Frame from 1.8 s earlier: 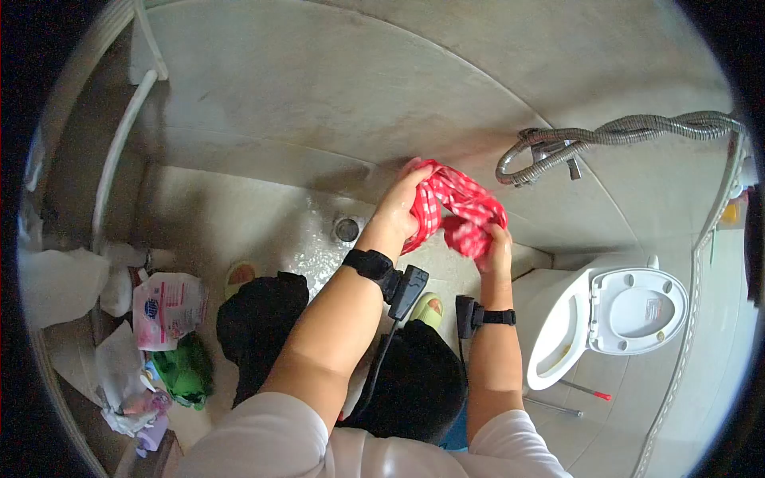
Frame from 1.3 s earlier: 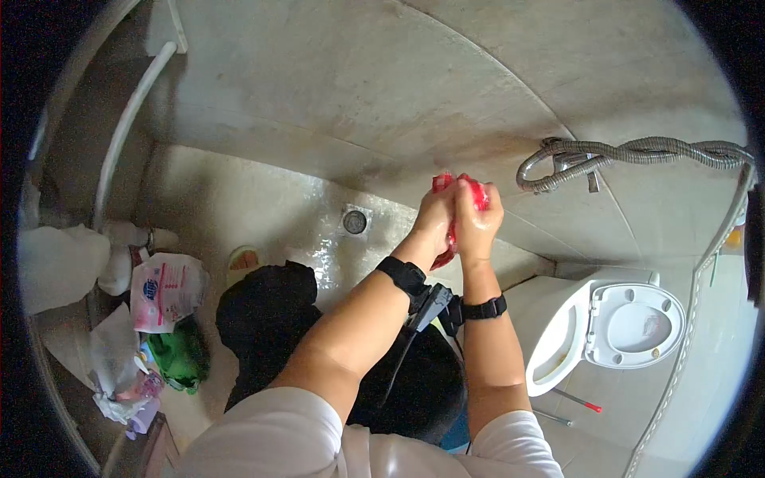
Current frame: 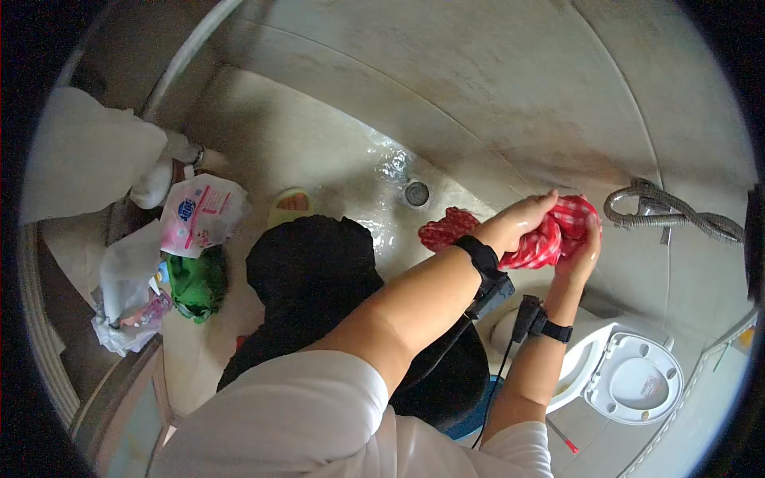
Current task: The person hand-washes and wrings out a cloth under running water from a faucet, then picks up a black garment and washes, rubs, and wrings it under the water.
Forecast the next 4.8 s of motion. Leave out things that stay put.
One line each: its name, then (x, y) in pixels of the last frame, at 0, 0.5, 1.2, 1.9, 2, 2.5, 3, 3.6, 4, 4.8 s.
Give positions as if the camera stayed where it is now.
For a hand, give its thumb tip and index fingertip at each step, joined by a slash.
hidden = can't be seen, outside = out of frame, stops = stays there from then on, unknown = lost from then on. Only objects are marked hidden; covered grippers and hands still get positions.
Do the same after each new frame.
red and white checkered cloth: (544, 235) (520, 240) (511, 238) (554, 214) (550, 226) (559, 223) (557, 228) (551, 216) (553, 225) (545, 223)
left hand: (558, 186)/(565, 210) (543, 179)/(549, 204) (561, 200)/(548, 212) (550, 199)/(549, 188) (553, 210)/(551, 192) (556, 226)/(558, 197) (574, 208)/(568, 191) (514, 201)/(485, 181) (530, 174)/(538, 204) (517, 186)/(534, 196)
right hand: (591, 212)/(584, 196) (533, 203)/(543, 208) (572, 213)/(564, 200) (578, 243)/(581, 234) (549, 249)/(587, 224) (570, 234)/(586, 214) (565, 229)/(580, 211) (588, 225)/(604, 215) (592, 251)/(593, 226) (588, 244)/(586, 222)

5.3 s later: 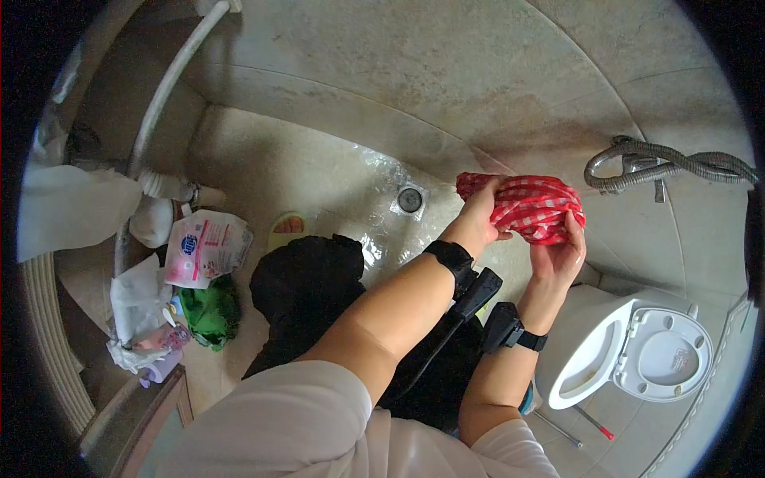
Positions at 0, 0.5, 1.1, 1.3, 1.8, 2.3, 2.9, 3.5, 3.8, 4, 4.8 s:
red and white checkered cloth: (528, 207) (528, 205) (529, 207) (532, 210) (524, 223) (511, 217) (516, 249) (435, 339) (437, 339) (440, 333) (446, 328)
left hand: (497, 176)/(511, 185) (497, 174)/(512, 175) (497, 166)/(515, 174) (505, 177)/(519, 180) (518, 203)/(535, 206) (504, 195)/(520, 195) (521, 215)/(534, 218) (449, 329)/(451, 338) (453, 337)/(449, 341) (456, 331)/(448, 333) (465, 331)/(454, 331)
right hand: (572, 213)/(569, 192) (570, 210)/(566, 193) (571, 215)/(564, 196) (581, 219)/(572, 198) (548, 213)/(535, 190) (596, 214)/(601, 206) (605, 245)/(593, 225) (474, 291)/(446, 295) (457, 298)/(440, 300) (461, 294)/(444, 293) (467, 284)/(453, 289)

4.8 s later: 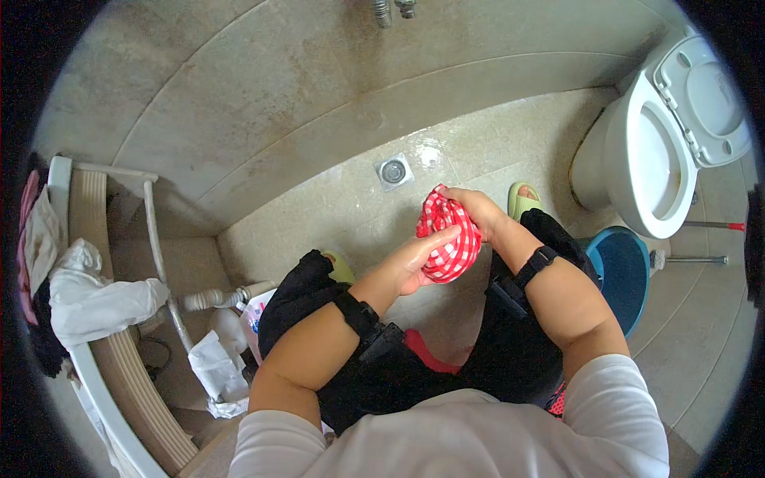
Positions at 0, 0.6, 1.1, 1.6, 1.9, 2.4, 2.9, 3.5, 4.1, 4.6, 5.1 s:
red and white checkered cloth: (449, 237) (446, 230) (443, 228) (449, 206) (425, 183) (442, 185) (425, 243) (406, 186) (451, 252) (458, 326) (453, 254)
left hand: (453, 224)/(459, 234) (463, 245)/(462, 225) (450, 253)/(438, 236) (448, 236)/(434, 198) (396, 153)/(427, 154) (454, 194)/(458, 177) (455, 270)/(456, 264) (387, 146)/(408, 146) (460, 258)/(460, 232) (459, 320)/(462, 310) (463, 256)/(468, 242)
right hand: (440, 187)/(432, 201) (443, 191)/(432, 194) (427, 198)/(426, 205) (440, 163)/(437, 168) (434, 145)/(439, 135) (432, 143)/(417, 155) (397, 223)/(408, 224) (431, 151)/(437, 139) (420, 198)/(418, 210) (413, 274)/(418, 285) (440, 185)/(422, 210)

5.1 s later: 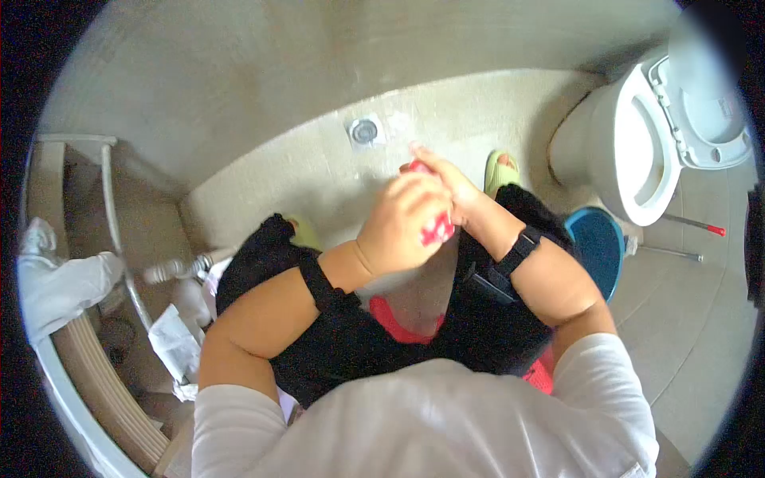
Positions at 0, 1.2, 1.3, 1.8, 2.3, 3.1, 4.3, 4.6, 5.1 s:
red and white checkered cloth: (433, 217) (610, 215) (584, 254) hidden hidden (570, 254) stops
left hand: (443, 221)/(449, 206) (533, 314)/(577, 256) (524, 315)/(572, 245) unknown
right hand: (419, 144)/(397, 170) (618, 247)/(637, 228) (613, 258)/(638, 236) (413, 350)/(387, 332) (352, 273)/(339, 231) (396, 261)/(387, 181) outside outside (395, 20)/(408, 19)

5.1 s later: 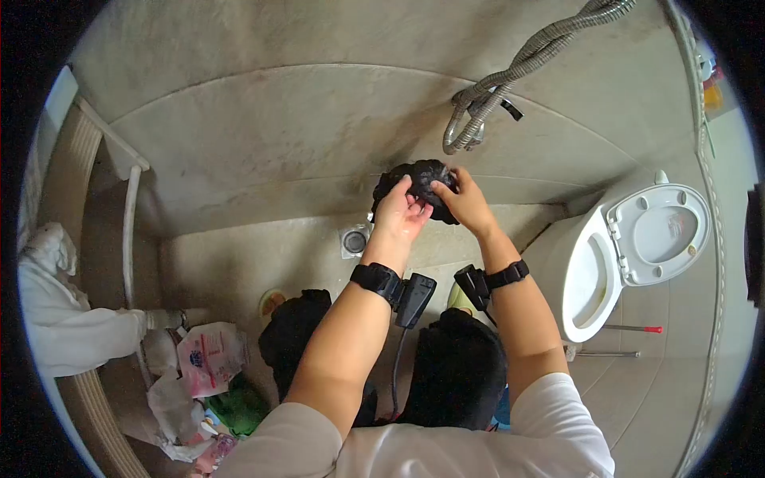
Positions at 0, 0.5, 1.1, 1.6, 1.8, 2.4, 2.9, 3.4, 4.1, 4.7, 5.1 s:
black garment: (421, 188) (444, 200) (422, 249) (428, 220) (414, 225) (439, 222) (416, 212) (415, 202) (430, 206) (441, 201) (402, 208)
left hand: (404, 175)/(407, 180) (427, 189)/(395, 142) (415, 175)/(424, 178) (408, 169)/(415, 173) (396, 169)/(414, 175) (425, 178)/(418, 176) (421, 186)/(422, 191) (394, 170)/(408, 171) (417, 169)/(421, 168) (432, 181)/(438, 187) (396, 172)/(410, 176)
right hand: (436, 180)/(442, 176) (444, 163)/(443, 162) (379, 187)/(388, 184) (415, 180)/(419, 163) (383, 196)/(390, 187) (436, 188)/(441, 193) (445, 192)/(440, 188) (415, 181)/(424, 167) (438, 173)/(427, 165) (433, 148)/(441, 157) (379, 191)/(395, 186)

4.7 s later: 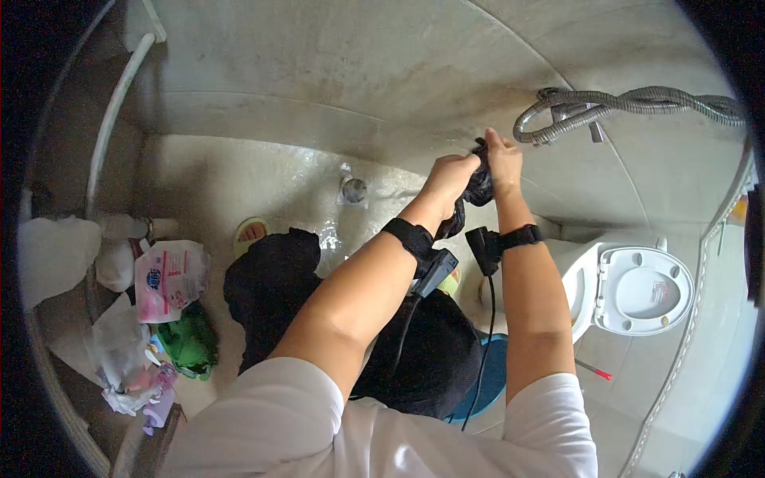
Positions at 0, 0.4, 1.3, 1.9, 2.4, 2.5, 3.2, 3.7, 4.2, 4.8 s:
black garment: (476, 183) (442, 176) (475, 167) (473, 157) (496, 177) (491, 178) (467, 188) (443, 172) (466, 184) (478, 191)
left hand: (477, 160)/(480, 167) (444, 136)/(458, 146) (479, 123)/(476, 128) (456, 103)/(487, 115) (497, 150)/(490, 148) (501, 158)/(492, 151) (470, 144)/(479, 151) (451, 128)/(466, 148) (462, 124)/(469, 132) (495, 139)/(494, 156)
right hand: (486, 127)/(487, 138) (429, 149)/(444, 150) (488, 159)/(486, 153) (487, 175)/(490, 173) (545, 150)/(531, 147) (539, 144)/(524, 143) (478, 124)/(479, 137) (435, 156)/(445, 154) (471, 150)/(475, 139) (500, 145)/(500, 158)

